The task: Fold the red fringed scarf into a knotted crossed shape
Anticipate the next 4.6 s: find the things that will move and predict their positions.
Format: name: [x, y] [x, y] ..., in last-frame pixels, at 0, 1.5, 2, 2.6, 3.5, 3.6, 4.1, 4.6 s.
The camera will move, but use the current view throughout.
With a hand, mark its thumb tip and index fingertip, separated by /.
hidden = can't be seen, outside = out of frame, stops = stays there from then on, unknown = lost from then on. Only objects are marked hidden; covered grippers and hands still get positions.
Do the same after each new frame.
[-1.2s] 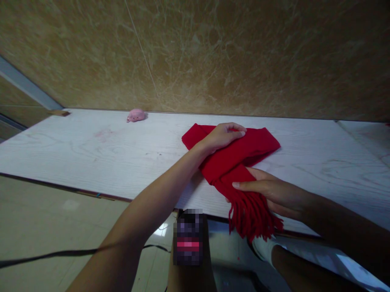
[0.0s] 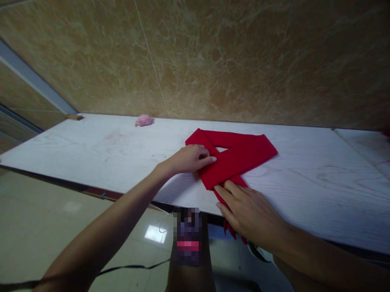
red fringed scarf: [230, 168] [241, 165] [250, 160] stops
left hand: [215, 158]/[203, 165] [229, 150]/[224, 153] [243, 134]/[230, 144] [236, 139]/[226, 148] [237, 141]/[230, 147] stops
right hand: [220, 202]/[211, 190] [245, 153]/[242, 142] [251, 140]/[246, 135] [253, 159]/[236, 148] [248, 156]/[234, 136] [247, 157]/[233, 138] [241, 158]/[234, 139] [242, 158]/[234, 138]

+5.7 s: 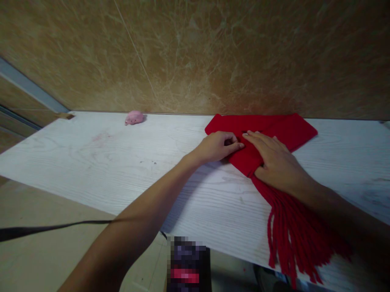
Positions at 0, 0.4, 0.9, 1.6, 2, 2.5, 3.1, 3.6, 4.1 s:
left hand: [244, 145]/[232, 151] [244, 145]/[232, 151] [243, 145]/[233, 151] [243, 145]/[233, 151] [243, 145]/[234, 150] [243, 146]/[234, 151] [244, 144]/[234, 150] [256, 148]/[234, 154] [239, 146]/[234, 152]

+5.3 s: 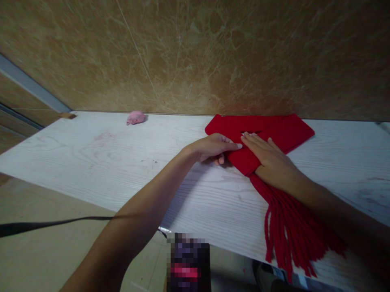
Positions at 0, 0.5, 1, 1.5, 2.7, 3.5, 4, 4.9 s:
red fringed scarf: [256, 165] [256, 165] [254, 162] [255, 163] [257, 172] [253, 169] [250, 171] [259, 175]
left hand: [254, 149]/[230, 156] [247, 150]/[232, 157] [239, 147]/[231, 150] [230, 143]/[226, 147] [245, 134]/[241, 123] [215, 118]/[209, 130] [228, 118]/[225, 115] [234, 135]/[233, 125]
right hand: [253, 162]/[239, 138] [254, 163]/[238, 138] [260, 153]/[250, 136] [265, 142]/[260, 130] [271, 136]/[267, 126] stops

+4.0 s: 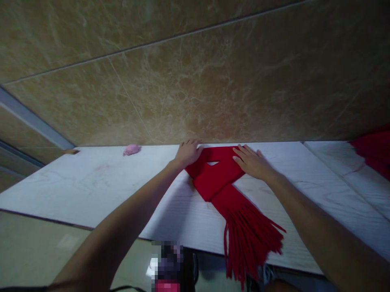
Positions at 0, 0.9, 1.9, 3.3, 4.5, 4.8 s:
red fringed scarf: [223, 187] [230, 189] stops
left hand: [200, 147]/[200, 144] [207, 159]/[207, 151] [201, 154]/[203, 146] stops

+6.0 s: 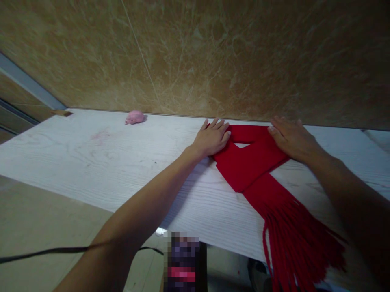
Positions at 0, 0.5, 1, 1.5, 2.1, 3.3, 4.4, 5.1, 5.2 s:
red fringed scarf: [257, 178] [253, 178] [253, 178] [251, 176] [249, 177] [252, 177] stops
left hand: [227, 134]/[227, 126] [225, 133]/[224, 122] [227, 136]/[226, 128] [224, 136]/[225, 127] [218, 131]/[217, 121] [224, 133]/[223, 123] [218, 130]/[213, 122] [222, 132]/[218, 124] [219, 131]/[215, 123]
right hand: [267, 130]/[265, 124] [265, 130]/[264, 122] [265, 132]/[260, 125] [266, 132]/[263, 125] [265, 132]/[261, 125] [268, 131]/[262, 125] [277, 127]/[274, 123] [271, 129]/[269, 125] [272, 129]/[272, 124]

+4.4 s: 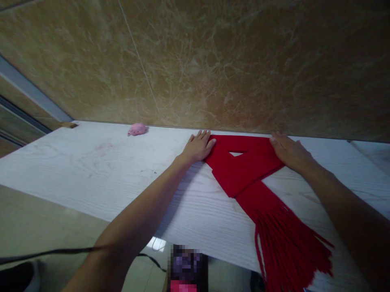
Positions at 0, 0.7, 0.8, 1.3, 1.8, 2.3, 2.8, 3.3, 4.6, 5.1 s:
left hand: [215, 141]/[211, 133] [219, 143]/[216, 135] [217, 141]/[213, 134] [214, 140]/[211, 131] [218, 143]/[217, 136] [220, 142]/[222, 141] [220, 142]/[219, 135] stops
right hand: [270, 138]/[268, 134] [265, 140]/[264, 135] [266, 140]/[266, 135] [268, 139]/[267, 132] [267, 140]/[266, 135] [263, 141]/[257, 137] stops

